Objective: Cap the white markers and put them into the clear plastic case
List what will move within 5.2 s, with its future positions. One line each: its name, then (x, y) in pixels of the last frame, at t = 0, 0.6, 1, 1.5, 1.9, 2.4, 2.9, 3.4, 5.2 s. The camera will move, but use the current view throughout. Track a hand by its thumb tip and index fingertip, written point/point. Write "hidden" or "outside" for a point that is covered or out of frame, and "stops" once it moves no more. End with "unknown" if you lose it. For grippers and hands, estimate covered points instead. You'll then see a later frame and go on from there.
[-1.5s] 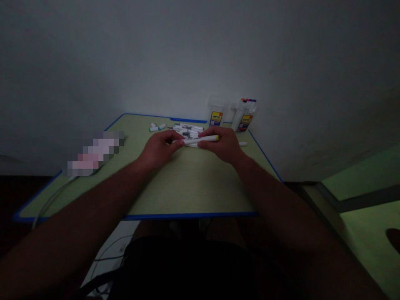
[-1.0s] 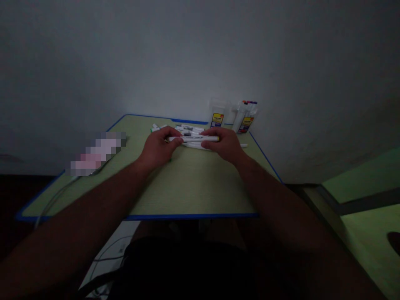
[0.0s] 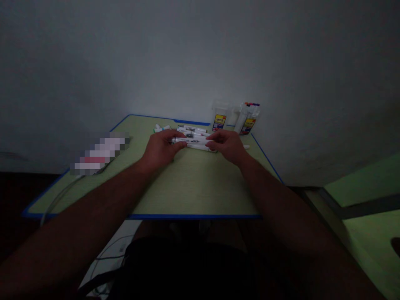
white marker with orange-yellow ends: (195, 141) (196, 142) (196, 142) (196, 141) (195, 136) (195, 141) (198, 140) (211, 134) hidden
left hand: (186, 143)/(185, 138) (188, 146)/(187, 138) (187, 144)/(186, 140) (187, 144)/(185, 140) (184, 139)/(177, 130) (188, 136)/(182, 134) (187, 132)/(186, 130) (194, 149)/(193, 143) (182, 142)/(184, 144)

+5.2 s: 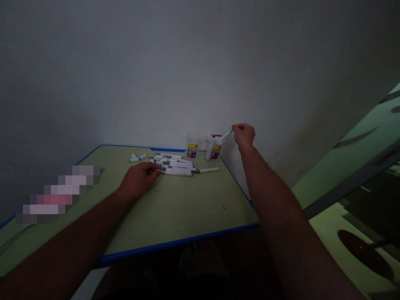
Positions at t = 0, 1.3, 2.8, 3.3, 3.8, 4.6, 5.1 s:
left hand: (160, 171)/(161, 171) (159, 171)/(159, 172) (159, 171)/(160, 172) (159, 171)/(160, 172) (159, 171)/(160, 173) (140, 165)/(143, 163) (136, 167)/(140, 163)

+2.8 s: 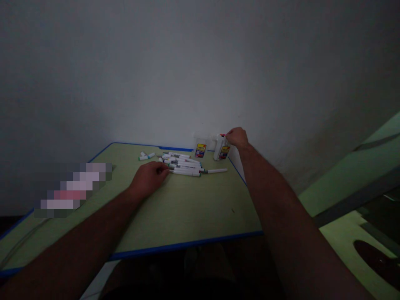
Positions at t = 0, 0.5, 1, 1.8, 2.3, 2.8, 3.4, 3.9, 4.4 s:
white marker with lemon-yellow end: (214, 171) (214, 171) (214, 171) (214, 171) (214, 171) (213, 175) (213, 174) (205, 171) (207, 176)
left hand: (168, 170)/(168, 171) (168, 170)/(168, 171) (167, 170)/(169, 172) (149, 163)/(152, 162) (145, 165)/(149, 161) (147, 165)/(148, 161) (148, 166)/(151, 162) (149, 165)/(152, 163) (150, 167)/(154, 164)
right hand: (227, 137)/(228, 136) (229, 136)/(228, 135) (232, 132)/(230, 132) (219, 158)/(215, 157) (218, 166)/(213, 163) (218, 172)/(212, 171) (216, 173)/(213, 171) (203, 171)/(203, 167) (201, 167)/(199, 166)

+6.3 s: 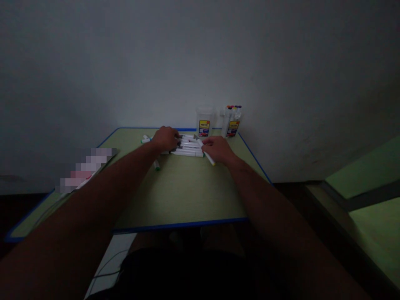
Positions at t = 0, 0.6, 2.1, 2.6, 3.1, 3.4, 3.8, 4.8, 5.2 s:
white marker with lemon-yellow end: (206, 152) (206, 153) (197, 153) (195, 152) (193, 150) (193, 151) (193, 150) (191, 153) (190, 154)
left hand: (177, 142)/(178, 138) (175, 141)/(177, 139) (167, 150)/(163, 147) (167, 150)/(165, 146) (164, 149)/(164, 144) (164, 149)/(164, 145) (164, 149)/(164, 144) (169, 153)/(169, 148) (172, 155)/(172, 150)
right hand: (204, 148)/(200, 145) (204, 149)/(201, 145) (194, 152)/(194, 147) (192, 153)/(191, 148) (196, 155)/(193, 148) (195, 156)/(193, 149) (196, 155)/(193, 149) (195, 157)/(191, 152) (194, 158)/(189, 153)

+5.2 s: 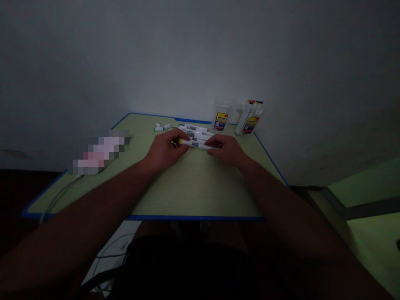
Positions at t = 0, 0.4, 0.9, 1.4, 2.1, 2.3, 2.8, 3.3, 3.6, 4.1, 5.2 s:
white marker with lemon-yellow end: (206, 147) (206, 147) (206, 147) (207, 148) (199, 147) (193, 136) (191, 138) (195, 142) stops
white cap with lemon-yellow end: (184, 142) (187, 143) (189, 144) (190, 147) (182, 142) (172, 133) (173, 137) (178, 138) (180, 140) (175, 137) (179, 137)
left hand: (188, 146)/(188, 141) (189, 147)/(190, 143) (190, 148)/(191, 144) (192, 150)/(194, 146) (187, 147)/(189, 142) (179, 139)/(180, 133) (179, 142)/(179, 136) (189, 146)/(186, 138) (191, 147)/(189, 140) (188, 143)/(185, 136) (195, 144)/(185, 136)
right hand: (209, 151)/(205, 145) (208, 152)/(204, 146) (208, 153)/(204, 146) (208, 153)/(204, 148) (203, 153)/(202, 142) (203, 150)/(205, 139) (203, 144)/(203, 139) (207, 148)/(206, 146) (208, 148)/(205, 146) (209, 142)/(210, 139) (207, 149)/(206, 145)

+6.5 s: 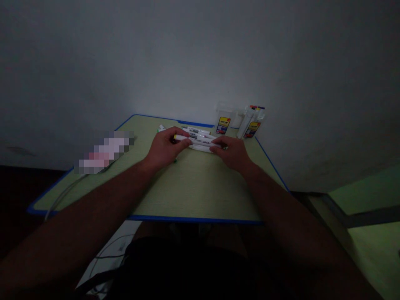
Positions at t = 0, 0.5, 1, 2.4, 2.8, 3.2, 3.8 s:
right hand: (211, 147)/(210, 144) (215, 145)/(212, 137) (218, 141)/(216, 137) (221, 141)/(218, 138) stops

